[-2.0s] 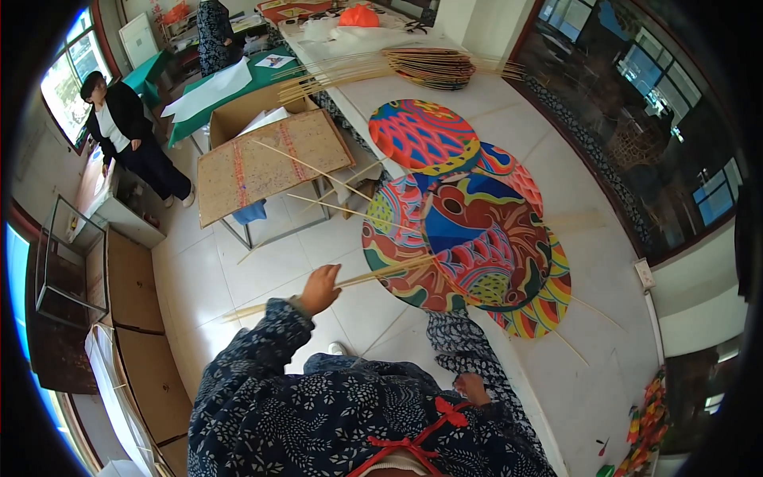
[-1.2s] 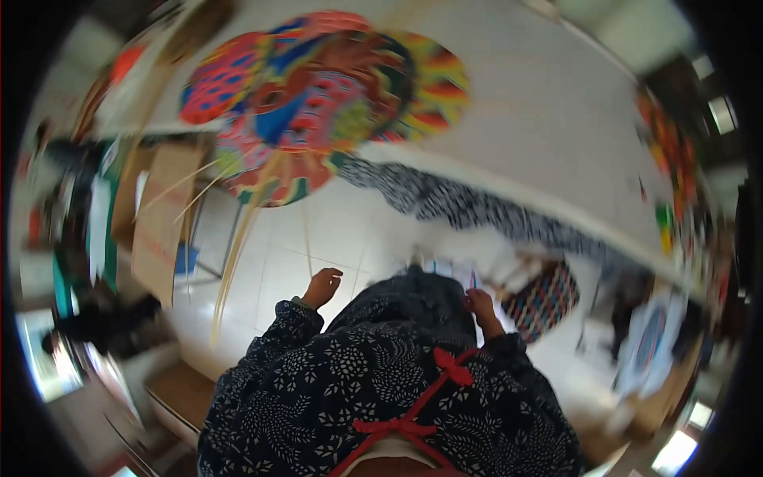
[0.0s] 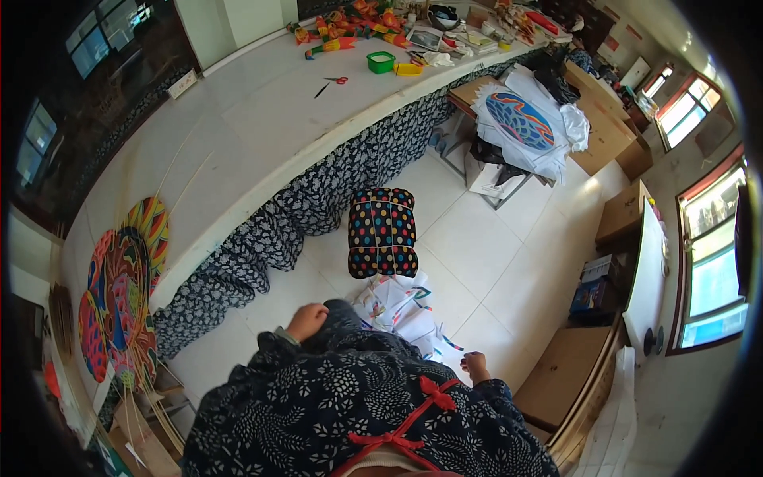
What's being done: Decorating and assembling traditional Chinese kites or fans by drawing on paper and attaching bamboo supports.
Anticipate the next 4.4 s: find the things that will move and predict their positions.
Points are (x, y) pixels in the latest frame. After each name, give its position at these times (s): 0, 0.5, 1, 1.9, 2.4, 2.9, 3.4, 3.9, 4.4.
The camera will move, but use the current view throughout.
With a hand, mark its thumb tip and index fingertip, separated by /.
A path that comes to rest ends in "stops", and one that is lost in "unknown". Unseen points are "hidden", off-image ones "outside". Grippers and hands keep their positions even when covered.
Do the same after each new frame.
printed photo sheet: (423, 39) (423, 39) (423, 39) (423, 39) (429, 38) (444, 42) (443, 31) stops
left hand: (323, 314)/(325, 311) (416, 274)/(415, 274) (446, 179)/(443, 180) (402, 131)/(400, 137) (406, 117)/(403, 121) (418, 98)/(415, 101) (422, 94)/(421, 98) (419, 90)/(418, 94) (423, 100)/(420, 104)
right hand: (461, 353)/(459, 354) (464, 312)/(461, 313) (535, 250)/(532, 253) (453, 55)/(452, 59) (437, 52)/(438, 52) (444, 55)/(445, 56) (415, 45)/(415, 44) (417, 38)/(419, 38) (413, 36)/(415, 36)

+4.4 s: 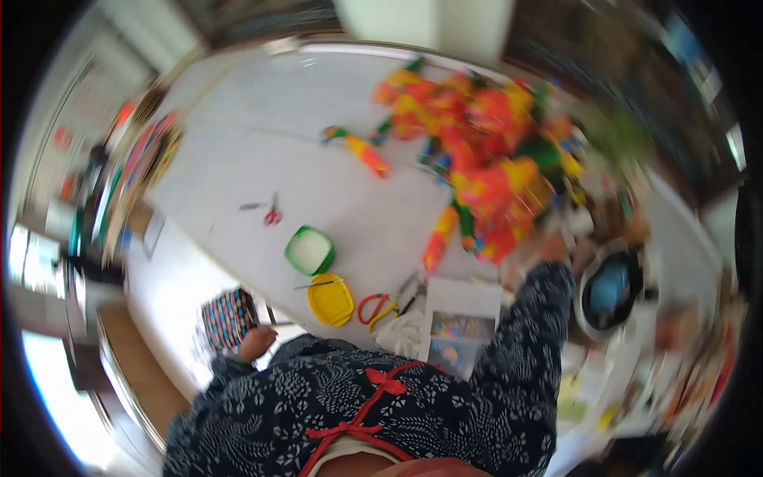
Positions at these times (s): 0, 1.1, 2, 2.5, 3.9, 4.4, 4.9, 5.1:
black marker pen: hidden hidden hidden hidden (110, 398) (87, 356) (81, 319) (76, 312)
black marker cap: hidden hidden hidden outside (128, 435) (97, 387) (84, 349) (80, 342)
left hand: (274, 338)/(274, 335) (296, 330)/(298, 322) (205, 432)/(216, 436) outside (126, 435)/(130, 437) (95, 386)/(98, 388) (83, 349)/(85, 350) (80, 343)/(82, 343)
right hand: (552, 230)/(557, 233) (422, 263)/(419, 257) (210, 429)/(211, 421) (155, 360)/(160, 355) (114, 395)/(117, 397) (90, 352)/(93, 354) (85, 318)/(87, 317) (77, 310)/(78, 311)

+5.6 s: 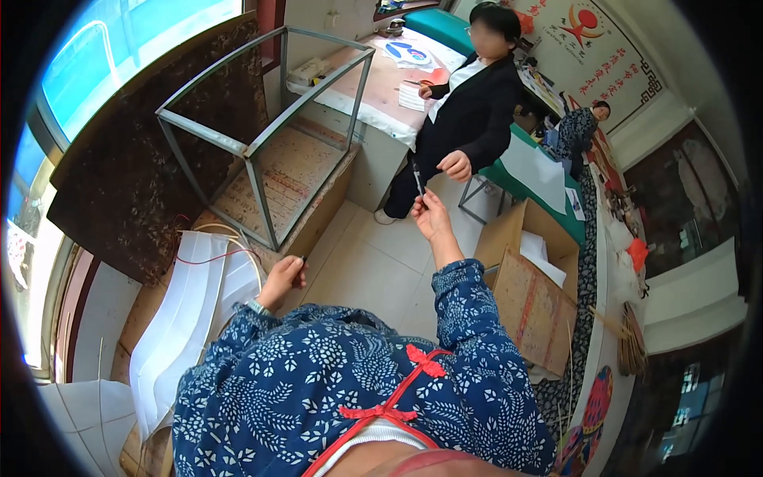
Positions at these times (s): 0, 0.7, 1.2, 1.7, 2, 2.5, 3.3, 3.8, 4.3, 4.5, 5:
black marker pen: (418, 184) (444, 66) stops
left hand: (300, 260)/(305, 268) (287, 283)/(284, 290) (312, 265)/(314, 273) (310, 288)/(313, 295) (310, 285)/(314, 293) (313, 267)/(320, 274) (313, 273)/(320, 280) stops
right hand: (426, 191)/(425, 186) (418, 171)/(414, 175) (440, 202)/(439, 206) (434, 220)/(433, 223) (437, 219)/(439, 222) (427, 213)/(426, 217) stops

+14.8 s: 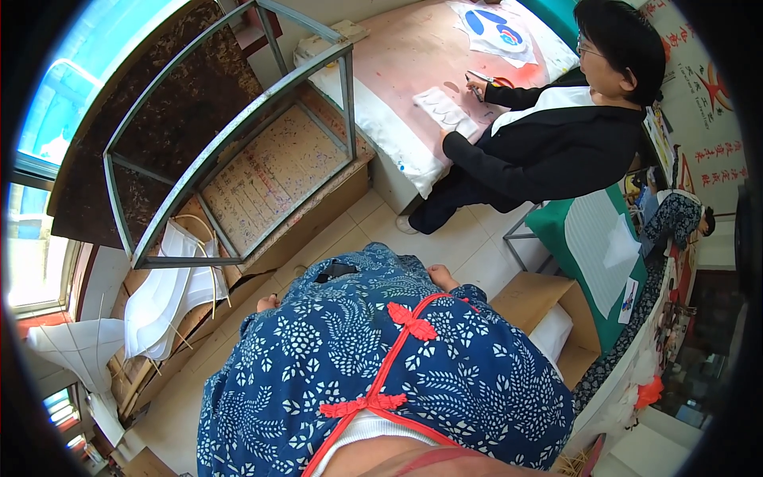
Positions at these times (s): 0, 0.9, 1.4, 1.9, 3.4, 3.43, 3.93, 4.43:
left hand: (273, 295)/(278, 302) (274, 296)/(279, 303) (272, 296)/(279, 302) (273, 294)/(278, 301) (272, 301)/(278, 304) (271, 301)/(277, 304) (286, 315)/(288, 318) (281, 343)/(287, 345)

